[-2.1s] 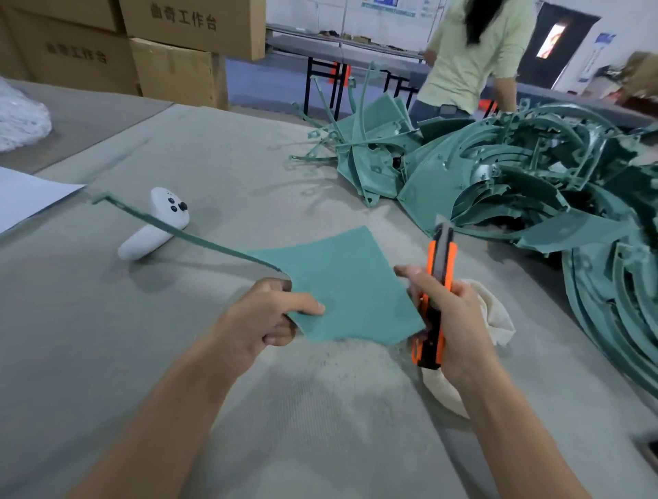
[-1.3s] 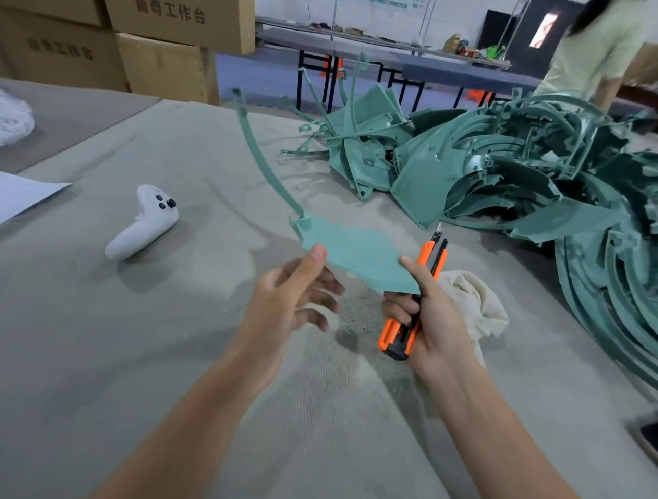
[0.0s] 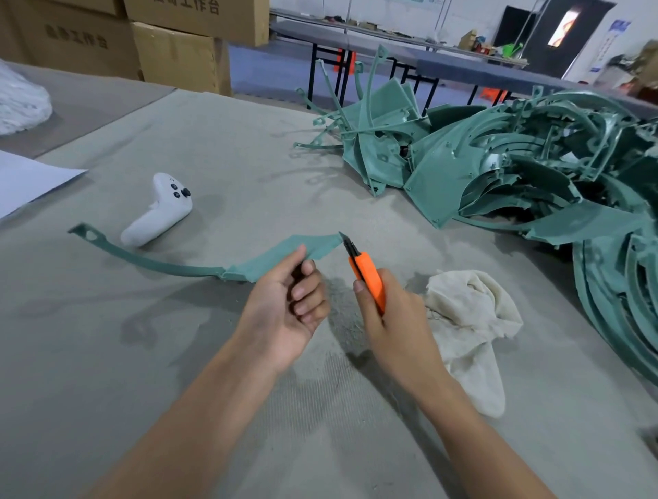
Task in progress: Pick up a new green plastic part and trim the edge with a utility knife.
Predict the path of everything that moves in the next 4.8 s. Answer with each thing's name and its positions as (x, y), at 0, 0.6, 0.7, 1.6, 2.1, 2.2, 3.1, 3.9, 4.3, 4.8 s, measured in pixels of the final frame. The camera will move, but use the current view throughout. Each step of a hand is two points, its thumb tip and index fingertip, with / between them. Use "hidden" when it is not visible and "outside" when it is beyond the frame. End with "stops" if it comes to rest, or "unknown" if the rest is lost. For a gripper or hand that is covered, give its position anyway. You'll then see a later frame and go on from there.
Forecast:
green plastic part with long curved arm: (280, 256) (277, 248) (278, 248) (279, 250) (279, 250) (279, 250) (365, 224) (312, 240) stops
orange and black utility knife: (368, 278) (373, 278) (371, 280) (366, 283) (358, 286) (359, 285) (453, 279) (405, 273) (414, 270) (408, 272)
left hand: (307, 248)/(307, 273) (306, 244)/(304, 270) (307, 245)/(306, 271) (306, 244)/(305, 269) (306, 244)/(306, 267) (306, 242)/(306, 268) (338, 248)/(352, 256) (307, 262)/(310, 261) (310, 265)/(314, 263) (305, 263)/(309, 260)
right hand: (354, 283)/(363, 298) (359, 284)/(371, 301) (355, 286)/(367, 303) (353, 288)/(363, 302) (345, 290)/(358, 305) (348, 287)/(358, 303) (426, 252)/(426, 265) (388, 274)/(390, 297) (397, 270)/(401, 293) (392, 267)/(401, 295)

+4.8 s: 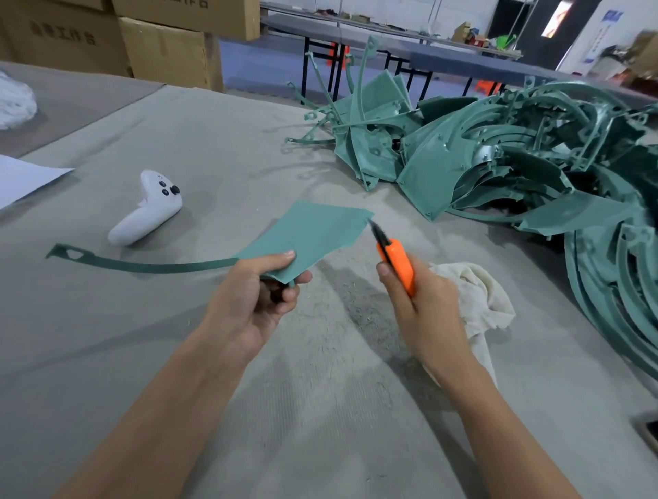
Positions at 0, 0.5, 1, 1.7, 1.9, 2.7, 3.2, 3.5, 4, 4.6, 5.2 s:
green plastic part with long curved arm: (302, 237) (304, 239) (309, 237) (307, 239) (308, 239) (310, 241) stops
orange and black utility knife: (399, 265) (403, 261) (379, 277) (391, 274) (410, 268) (385, 282) (404, 271) (386, 275) (406, 261) (398, 272) (400, 273)
left hand: (295, 259)/(299, 256) (296, 261)/(297, 259) (298, 260)/(296, 261) (298, 262)/(294, 263) (298, 262)/(294, 264) (298, 264)/(293, 265) (300, 267)/(288, 270) stops
right hand: (382, 261)/(393, 289) (386, 259)/(392, 282) (362, 274)/(372, 289) (373, 274)/(378, 291) (391, 268)/(387, 284) (365, 285)/(366, 300) (382, 267)/(379, 288) (369, 276)/(372, 292) (388, 258)/(390, 282) (381, 269)/(381, 288) (382, 271)/(385, 293)

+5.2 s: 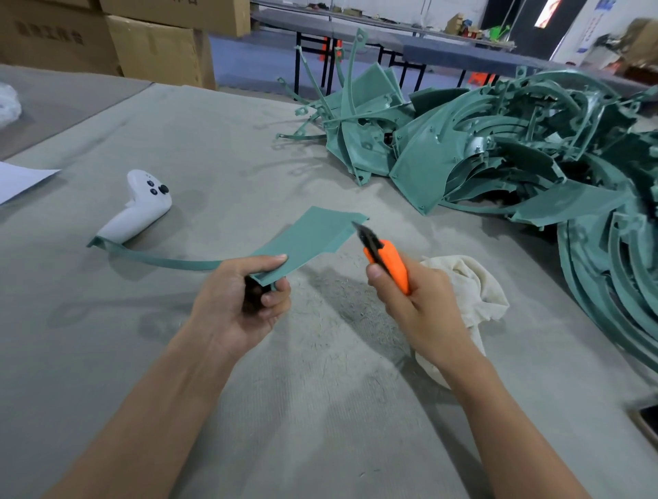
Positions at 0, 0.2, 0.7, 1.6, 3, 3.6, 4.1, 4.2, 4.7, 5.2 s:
green plastic part with long curved arm: (304, 239) (300, 236) (303, 237) (300, 237) (343, 255) (309, 224) (250, 196) (275, 201) (304, 216) (293, 214)
orange and black utility knife: (391, 265) (405, 252) (403, 252) (372, 273) (401, 256) (395, 249) (410, 229) (397, 231) (381, 244) (362, 253)
left hand: (291, 266)/(276, 268) (288, 264)/(275, 266) (289, 265)/(276, 266) (286, 263)/(273, 267) (350, 282)/(332, 238) (318, 229)/(321, 248) (291, 214)/(292, 226) (290, 214)/(301, 226) (304, 232)/(294, 214) (286, 229)/(288, 238)
right hand: (372, 264)/(377, 286) (385, 249)/(386, 275) (386, 249)/(389, 273) (354, 275)/(371, 295) (366, 250)/(362, 238) (376, 243)/(377, 222) (395, 235)/(381, 230) (383, 237)/(372, 215) (368, 244)/(359, 233) (351, 264)/(340, 236)

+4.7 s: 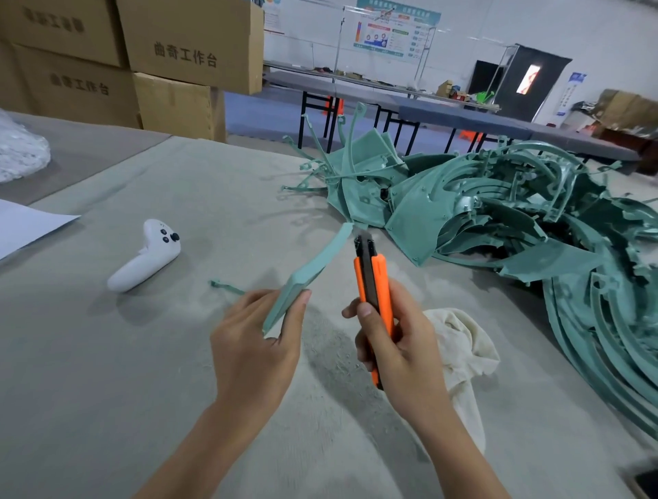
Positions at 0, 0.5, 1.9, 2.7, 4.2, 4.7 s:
green plastic part with long curved arm: (305, 276) (295, 273) (320, 292) (321, 294) (308, 282) (304, 274)
orange and black utility knife: (374, 302) (357, 312) (393, 296) (390, 297) (359, 321) (341, 333)
left hand: (304, 290)/(296, 274) (288, 286)/(289, 294) (299, 301)/(306, 287) (300, 302)/(307, 288) (295, 300)/(296, 299) (281, 292)/(289, 290)
right hand: (362, 302)/(354, 291) (346, 323)/(337, 295) (380, 293)/(376, 285) (377, 297)/(372, 290) (348, 324)/(340, 309) (331, 345)/(320, 315)

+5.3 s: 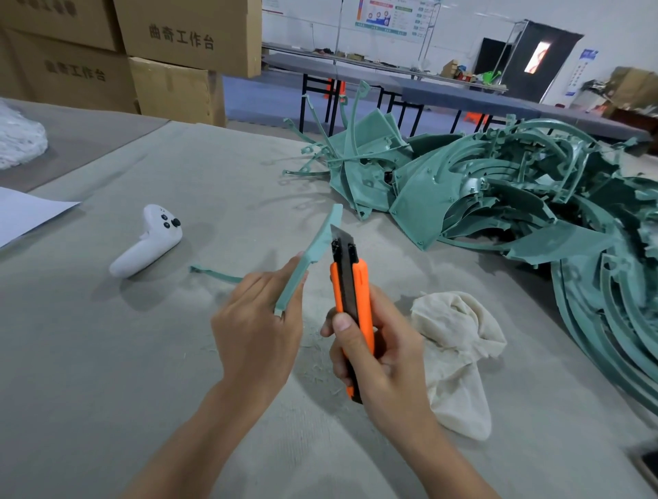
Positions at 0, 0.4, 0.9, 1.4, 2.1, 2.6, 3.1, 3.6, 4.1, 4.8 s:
green plastic part with long curved arm: (309, 257) (308, 252) (322, 261) (329, 260) (297, 245) (300, 315) (367, 273) (331, 273) (301, 245) (286, 246)
orange and black utility knife: (352, 309) (362, 310) (366, 297) (366, 304) (415, 301) (412, 303) (431, 303) (403, 308) (408, 298) (381, 295)
left hand: (294, 270)/(297, 271) (279, 276)/(285, 275) (315, 275)/(316, 279) (316, 276)/(319, 276) (298, 255)/(281, 262) (315, 306)/(303, 276) (345, 246)/(312, 258) (333, 287)/(333, 295) (299, 259)/(303, 261) (285, 257)/(283, 254)
right hand: (338, 314)/(330, 300) (345, 311)/(337, 305) (352, 293)/(348, 287) (348, 306)/(344, 299) (393, 284)/(399, 268) (364, 310)/(362, 288) (401, 285)/(418, 302) (395, 272)/(380, 300) (395, 285)/(380, 289) (370, 295)/(368, 310)

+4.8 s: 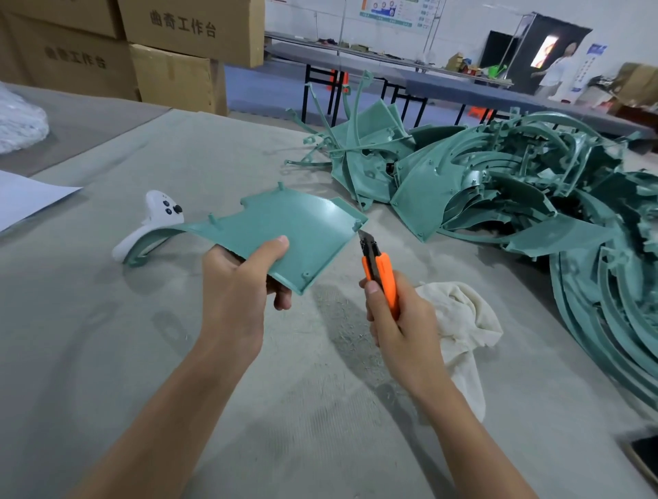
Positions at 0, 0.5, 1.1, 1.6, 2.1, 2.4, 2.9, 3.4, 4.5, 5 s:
green plastic part with long curved arm: (288, 230) (288, 232) (291, 235) (293, 234) (297, 235) (286, 230) (290, 232) (292, 233) (300, 238) (298, 236)
orange and black utility knife: (380, 282) (374, 284) (379, 284) (385, 275) (392, 276) (343, 309) (370, 292) (397, 275) (403, 271) (402, 271)
right hand: (370, 281)/(368, 297) (357, 284)/(361, 300) (365, 283)/(366, 302) (372, 278)/(375, 298) (379, 276)/(377, 294) (332, 315)/(329, 306) (357, 293)/(362, 304) (386, 277)/(388, 296) (391, 270)/(389, 291) (393, 270)/(389, 289)

